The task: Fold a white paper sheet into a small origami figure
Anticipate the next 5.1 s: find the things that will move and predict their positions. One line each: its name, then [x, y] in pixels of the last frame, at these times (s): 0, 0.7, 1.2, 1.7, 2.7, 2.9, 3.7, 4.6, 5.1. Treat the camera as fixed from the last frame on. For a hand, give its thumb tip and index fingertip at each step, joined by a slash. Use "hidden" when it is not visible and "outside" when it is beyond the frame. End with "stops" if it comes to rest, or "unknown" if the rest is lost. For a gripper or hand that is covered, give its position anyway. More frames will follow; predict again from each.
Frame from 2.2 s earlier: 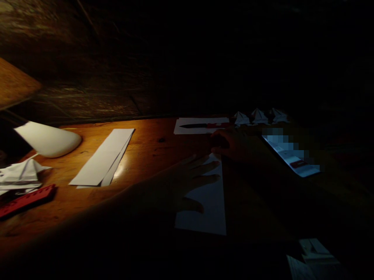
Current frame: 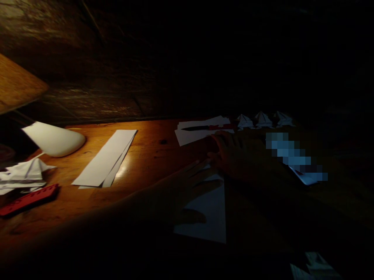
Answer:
white paper sheet: [207, 205] [207, 206] [206, 206] [210, 203] [209, 203] [209, 202] [207, 198] stops
left hand: [204, 222]/[221, 184] [185, 246]/[203, 200] [191, 215]/[199, 185] [216, 213]/[220, 172] [216, 212]/[221, 173] [216, 211]/[222, 173] [216, 209]/[220, 172] [214, 207]/[217, 174] [211, 193]/[199, 179]
right hand: [210, 152]/[212, 137] [210, 153]/[212, 133] [210, 153]/[212, 135] [209, 153]/[213, 136] [217, 149]/[215, 129] [218, 147]/[217, 129] [221, 145]/[217, 130] stops

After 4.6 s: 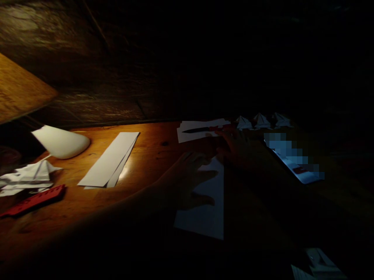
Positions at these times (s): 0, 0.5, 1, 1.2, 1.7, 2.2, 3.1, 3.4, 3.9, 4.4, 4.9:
white paper sheet: [206, 197] [205, 199] [205, 200] [205, 200] [205, 200] [204, 198] [206, 178] [208, 184] [208, 184] [204, 189] [215, 182]
left hand: [215, 206]/[217, 174] [212, 192]/[199, 179] [204, 184]/[190, 185] [203, 185]/[190, 186] [205, 186]/[195, 181] [204, 183]/[199, 174] [185, 152]/[186, 158] [195, 160]/[193, 152] [195, 156]/[194, 157] [195, 157]/[193, 160] [200, 164]/[198, 159]
right hand: [220, 148]/[215, 132] [219, 148]/[216, 133] [219, 148]/[216, 134] [220, 148]/[216, 134] [220, 148]/[216, 134] [223, 147]/[215, 132] [215, 151]/[214, 136] [213, 160]/[206, 154] [211, 160]/[207, 154] [208, 166]/[210, 164] [214, 157]/[215, 154]

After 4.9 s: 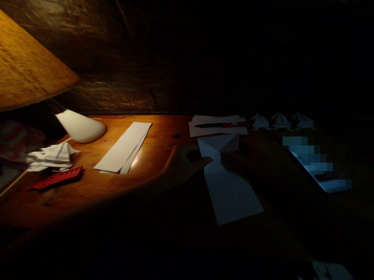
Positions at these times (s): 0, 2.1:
white paper sheet: [226, 179] [220, 145]
left hand: [212, 160]/[210, 154] [199, 149]/[202, 134]
right hand: [226, 154]/[227, 151] [240, 139]/[242, 128]

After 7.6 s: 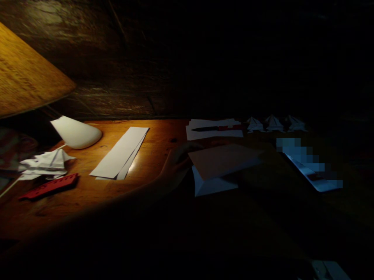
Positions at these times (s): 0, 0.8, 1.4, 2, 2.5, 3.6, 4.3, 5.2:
white paper sheet: [219, 166] [219, 178] [224, 178] [226, 190] [223, 191] [224, 187] stops
left hand: [206, 156]/[204, 151] [204, 158]/[199, 147] [216, 213]/[232, 197] [215, 220]/[233, 196] [211, 186]/[211, 162] [210, 187]/[207, 173] [208, 184]/[206, 172] [207, 184]/[205, 168]
right hand: [216, 158]/[212, 150] [221, 156]/[223, 152] [225, 153]/[225, 146] [220, 161]/[211, 156] [213, 171]/[207, 166] [226, 170]/[220, 164] stops

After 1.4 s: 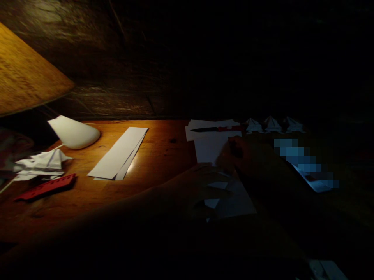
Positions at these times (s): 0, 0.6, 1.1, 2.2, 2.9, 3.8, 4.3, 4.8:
white paper sheet: [223, 179] [226, 190] [223, 192] [224, 187] stops
left hand: [215, 213]/[231, 198] [215, 221]/[232, 197] [210, 186]/[211, 162] [209, 188]/[206, 173] [208, 184]/[205, 173] stops
right hand: [224, 153]/[225, 146] [219, 161]/[211, 157] [213, 171]/[206, 167] [225, 171]/[220, 165] [223, 169]/[219, 166] stops

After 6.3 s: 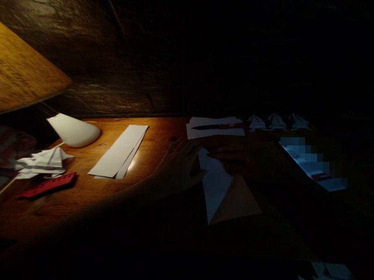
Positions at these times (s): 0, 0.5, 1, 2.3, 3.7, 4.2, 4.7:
white paper sheet: [224, 187] [224, 187] [227, 187] [236, 185] [235, 189] stops
left hand: [205, 171]/[203, 148] [206, 171]/[208, 147] [204, 171]/[212, 153] [195, 150]/[197, 151] [211, 183]/[211, 166] stops
right hand: [224, 166]/[208, 156] [222, 173]/[207, 156] [224, 170]/[215, 167] [227, 166]/[215, 167] [228, 171]/[216, 170] [230, 173]/[219, 175] [230, 174]/[217, 177]

